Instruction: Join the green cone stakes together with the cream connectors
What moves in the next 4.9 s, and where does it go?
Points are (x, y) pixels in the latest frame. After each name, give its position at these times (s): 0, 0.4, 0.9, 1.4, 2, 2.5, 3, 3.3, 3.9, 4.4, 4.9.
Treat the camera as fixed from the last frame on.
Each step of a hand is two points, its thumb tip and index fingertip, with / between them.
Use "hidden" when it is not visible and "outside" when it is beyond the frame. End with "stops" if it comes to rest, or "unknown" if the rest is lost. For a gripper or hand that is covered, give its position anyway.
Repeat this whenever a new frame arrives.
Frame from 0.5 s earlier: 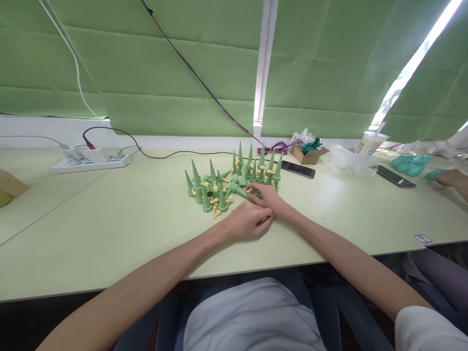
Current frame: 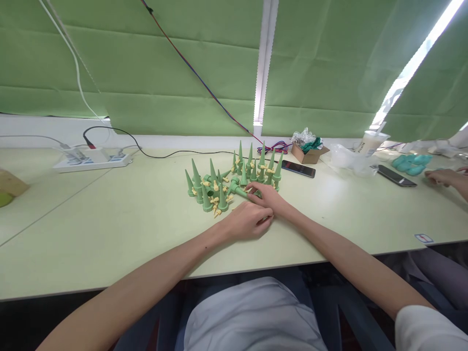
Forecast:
green cone stake: (241, 192) (240, 192) (240, 193) (240, 195) (240, 195) (243, 190) (251, 190) stops
left hand: (268, 219)/(261, 227) (269, 218)/(260, 226) (269, 218)/(260, 227) (270, 220)/(261, 228) (270, 219)/(261, 228) (268, 211)/(263, 218) (255, 189)/(254, 184) (255, 189)/(255, 187) (251, 190)/(255, 184) (251, 193)/(257, 186) (253, 193)/(258, 187)
right hand: (249, 195)/(244, 192) (249, 196)/(244, 193) (248, 196)/(245, 194) (248, 197)/(244, 195) (249, 196)/(247, 192) (251, 191)/(252, 188) (253, 185)/(255, 184) (252, 185)/(254, 185) (253, 185)/(252, 186) (254, 194)/(248, 192) (254, 199)/(248, 196)

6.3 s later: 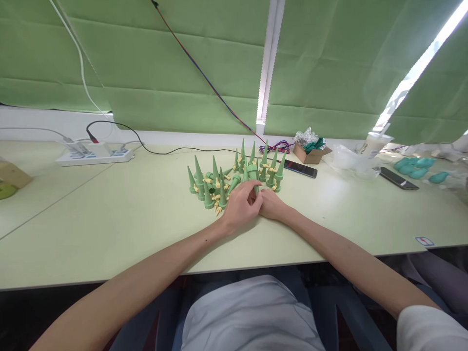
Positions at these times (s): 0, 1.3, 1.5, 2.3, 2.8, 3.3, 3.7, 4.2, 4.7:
left hand: (259, 193)/(262, 187) (257, 183)/(260, 183) (256, 181)/(262, 186) (256, 182)/(256, 196) (258, 186)/(258, 194) (257, 188)/(256, 195) (256, 187)/(257, 194) stops
right hand: (255, 203)/(256, 209) (256, 185)/(253, 189) (256, 183)/(255, 190) (256, 186)/(261, 195) (258, 188)/(262, 195) (257, 190)/(261, 195) (257, 190)/(261, 195) (256, 190)/(261, 198) (255, 192)/(259, 201)

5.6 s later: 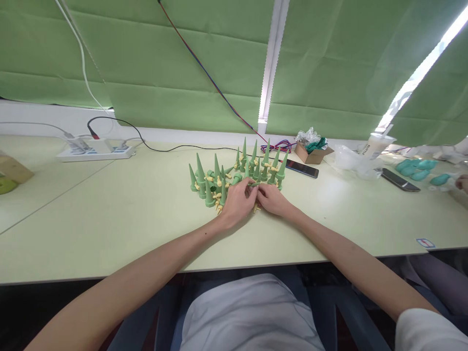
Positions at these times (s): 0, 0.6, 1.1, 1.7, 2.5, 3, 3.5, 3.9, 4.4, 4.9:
cream connector: hidden hidden hidden (256, 203) (256, 191) (256, 186) stops
left hand: (257, 187)/(258, 189) (254, 183)/(258, 180) (255, 183)/(250, 194) (254, 186)/(250, 196) (252, 186)/(250, 195) (251, 185)/(250, 193) (255, 182)/(251, 192) (255, 181)/(251, 188) (256, 181)/(254, 184) (256, 182)/(258, 185)
right hand: (256, 190)/(258, 199) (254, 195)/(259, 201) (256, 197)/(265, 200) (252, 206)/(261, 206) (259, 197)/(259, 195) (256, 192)/(259, 189) (257, 183)/(261, 184) (258, 180)/(262, 182) (258, 181)/(261, 183) (257, 183)/(259, 185)

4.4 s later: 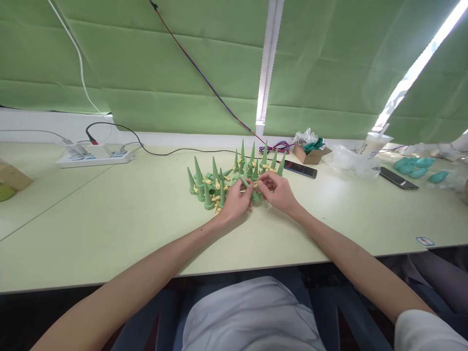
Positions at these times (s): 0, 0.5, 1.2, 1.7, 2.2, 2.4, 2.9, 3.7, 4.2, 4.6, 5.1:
left hand: (255, 183)/(253, 186) (255, 184)/(257, 187) (255, 180)/(256, 196) (254, 180)/(255, 191) (253, 179)/(257, 186) (253, 179)/(256, 188) (254, 178)/(254, 186) (257, 179)/(243, 193) (257, 180)/(242, 194) (256, 179)/(244, 195) (255, 177)/(247, 195)
right hand: (257, 183)/(259, 185) (255, 185)/(258, 187) (256, 184)/(258, 186) (255, 185)/(257, 187) (256, 185)/(257, 187) (255, 185)/(257, 187) (257, 182)/(260, 186) (256, 185)/(263, 193) stops

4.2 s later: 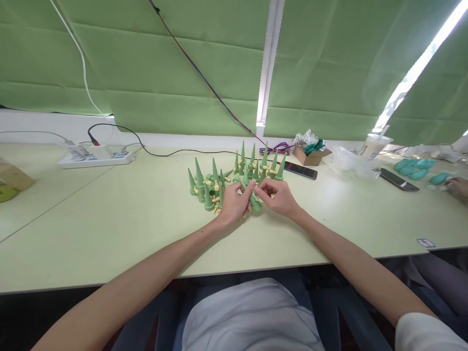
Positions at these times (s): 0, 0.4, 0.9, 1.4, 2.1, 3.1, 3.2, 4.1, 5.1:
left hand: (258, 181)/(243, 195) (257, 180)/(244, 196) (255, 178)/(247, 196) (258, 179)/(250, 193) (263, 186)/(255, 194) (263, 189)/(261, 198) (263, 189)/(261, 198) (261, 185)/(255, 195) (261, 192)/(256, 201)

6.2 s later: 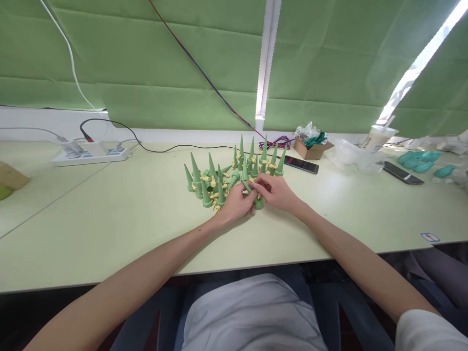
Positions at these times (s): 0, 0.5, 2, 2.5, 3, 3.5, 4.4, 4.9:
left hand: (261, 189)/(255, 196) (260, 190)/(256, 197) (260, 183)/(254, 192) (259, 180)/(252, 190) (257, 179)/(251, 189) (260, 180)/(253, 191) (256, 177)/(250, 188) (253, 177)/(250, 188)

